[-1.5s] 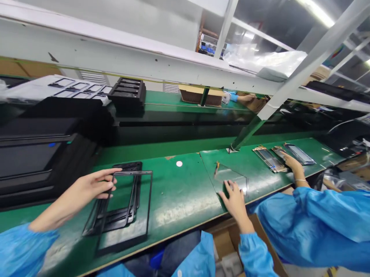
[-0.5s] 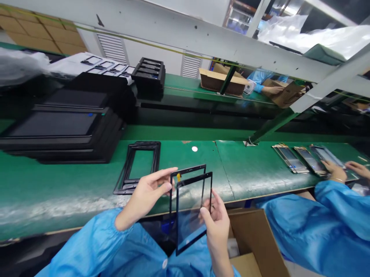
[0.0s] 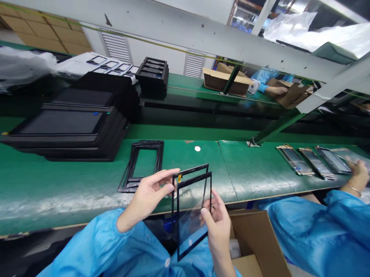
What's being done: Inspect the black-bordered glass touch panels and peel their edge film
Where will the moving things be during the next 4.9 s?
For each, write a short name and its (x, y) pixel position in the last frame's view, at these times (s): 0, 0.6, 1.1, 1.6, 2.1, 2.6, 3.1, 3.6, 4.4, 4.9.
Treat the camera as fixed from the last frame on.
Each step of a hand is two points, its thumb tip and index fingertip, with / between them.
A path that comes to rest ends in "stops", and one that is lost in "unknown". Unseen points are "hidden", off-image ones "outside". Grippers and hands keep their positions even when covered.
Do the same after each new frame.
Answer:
black plastic bezel frame: (190, 199) (189, 196) (189, 199) (189, 200) (191, 209) (191, 208) (189, 216) (187, 218) (182, 210) (182, 210)
black-bordered glass touch panel: (194, 215) (192, 218) (194, 219) (193, 220) (193, 212) (191, 210) (189, 216) (187, 218) (182, 210) (182, 210)
left hand: (178, 184)/(180, 171) (175, 182)/(177, 168) (175, 184)/(178, 172) (174, 184)/(177, 172) (176, 188)/(179, 172) (175, 187)/(176, 171) (176, 191)/(178, 178) (174, 198)/(180, 184) (167, 190)/(160, 179) (168, 191)/(161, 180)
right hand: (203, 206)/(210, 190) (201, 206)/(207, 190) (202, 206)/(209, 190) (202, 207)/(208, 190) (202, 208)/(212, 190) (201, 205)/(210, 189) (214, 196)/(218, 180) (203, 192)/(201, 188) (221, 191)/(212, 203) (223, 192)/(213, 198)

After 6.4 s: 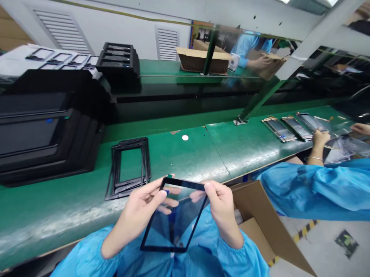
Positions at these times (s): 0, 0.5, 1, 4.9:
black plastic bezel frame: (175, 215) (178, 202) (182, 213) (27, 77)
black-bordered glass touch panel: (175, 215) (178, 202) (182, 213) (26, 76)
left hand: (166, 188)/(173, 178) (161, 185)/(161, 175) (175, 195)/(181, 188) (116, 153)/(116, 147)
right hand: (206, 180)/(195, 191) (219, 174)/(209, 169) (197, 190)/(196, 187) (213, 154)/(211, 148)

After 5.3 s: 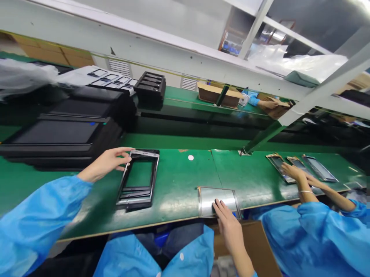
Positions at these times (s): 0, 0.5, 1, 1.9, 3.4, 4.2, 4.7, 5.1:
black plastic bezel frame: (139, 177) (172, 202) (174, 205) (181, 214) (171, 220) (170, 216) (171, 223) (165, 226)
black-bordered glass touch panel: (219, 203) (188, 218) (184, 222) (182, 217) (171, 220) (170, 216) (171, 223) (165, 226)
left hand: (133, 160)/(135, 151) (162, 188)/(166, 172) (163, 194)/(167, 179) (167, 192)/(169, 176) (166, 202)/(172, 186) (156, 195)/(150, 185) (169, 203)/(175, 200) (173, 210)/(184, 204)
right hand: (220, 217)/(210, 205) (198, 209)/(205, 194) (193, 211)/(201, 195) (191, 209)/(202, 192) (196, 199)/(189, 203) (208, 196)/(203, 212) (201, 207)/(200, 204) (190, 208)/(188, 203)

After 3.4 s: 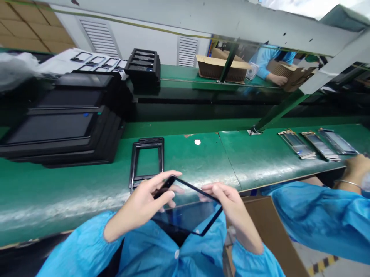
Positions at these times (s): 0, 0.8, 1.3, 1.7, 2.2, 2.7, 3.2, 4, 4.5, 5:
black plastic bezel frame: (185, 206) (184, 203) (185, 209) (180, 211) (172, 220) (174, 215) (177, 211) (190, 217) (189, 197) (185, 216)
black-bordered glass touch panel: (185, 206) (184, 203) (185, 209) (180, 211) (172, 220) (174, 215) (177, 211) (190, 217) (189, 197) (185, 216)
left hand: (177, 189)/(182, 173) (166, 183)/(159, 173) (181, 190)/(187, 186) (187, 196)/(197, 190) (184, 199)/(196, 198) (173, 196)/(180, 195) (186, 185)/(196, 178) (186, 202)/(192, 175) (169, 180)/(166, 167) (184, 198)/(193, 188)
right hand: (210, 185)/(202, 188) (223, 181)/(217, 196) (215, 191)/(214, 188) (204, 194)/(201, 188) (194, 195)/(190, 189) (213, 188)/(211, 186) (208, 184)/(198, 183) (197, 189)/(191, 197) (226, 187)/(221, 180) (207, 193)/(206, 187)

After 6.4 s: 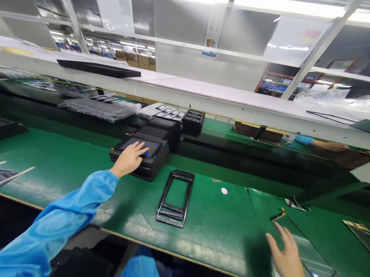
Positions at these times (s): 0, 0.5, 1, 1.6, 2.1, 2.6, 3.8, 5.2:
black plastic bezel frame: (176, 195) (176, 194) (202, 224) (214, 241) (214, 258) (215, 257) (208, 268) (209, 260)
black-bordered glass touch panel: (301, 248) (265, 257) (253, 261) (221, 257) (219, 247) (218, 246) (218, 256) (215, 253)
left hand: (141, 158)/(150, 150) (179, 174)/(176, 173) (197, 202)/(199, 192) (204, 218)/(208, 208) (204, 220)/(206, 207) (203, 219)/(205, 205) (208, 253)/(221, 229) (216, 239)/(219, 238)
right hand: (275, 233)/(278, 225) (248, 265)/(257, 249) (255, 273)/(272, 258) (226, 256)/(240, 237) (225, 253)/(239, 236) (224, 252)/(237, 235) (224, 242)/(222, 233) (243, 255)/(239, 250)

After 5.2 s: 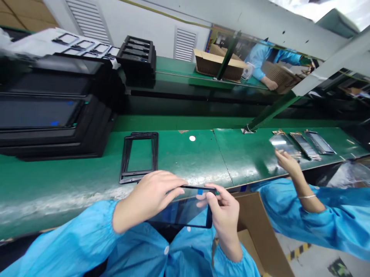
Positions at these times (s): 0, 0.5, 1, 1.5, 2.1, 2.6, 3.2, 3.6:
black plastic bezel frame: (178, 206) (173, 205) (176, 210) (181, 196) (182, 205) (113, 136) (51, 87) (39, 82)
black-bordered glass touch panel: (178, 206) (173, 205) (177, 209) (181, 196) (182, 205) (113, 135) (50, 86) (38, 81)
black-bordered glass touch panel: hidden (254, 165) (254, 165) (254, 165) (254, 165) (254, 165) (254, 165) (239, 172)
left hand: (182, 188)/(187, 184) (173, 181)/(180, 173) (169, 184)/(173, 176) (164, 178)/(163, 167) (178, 185)/(185, 182) (99, 152)/(109, 138) (72, 89)/(64, 85) (129, 138)/(127, 133)
right hand: (208, 189)/(204, 186) (206, 181)/(194, 177) (210, 179)/(197, 190) (225, 178)/(214, 171) (204, 187)/(203, 183) (189, 164)/(190, 153) (232, 170)/(231, 165) (224, 175)/(228, 165)

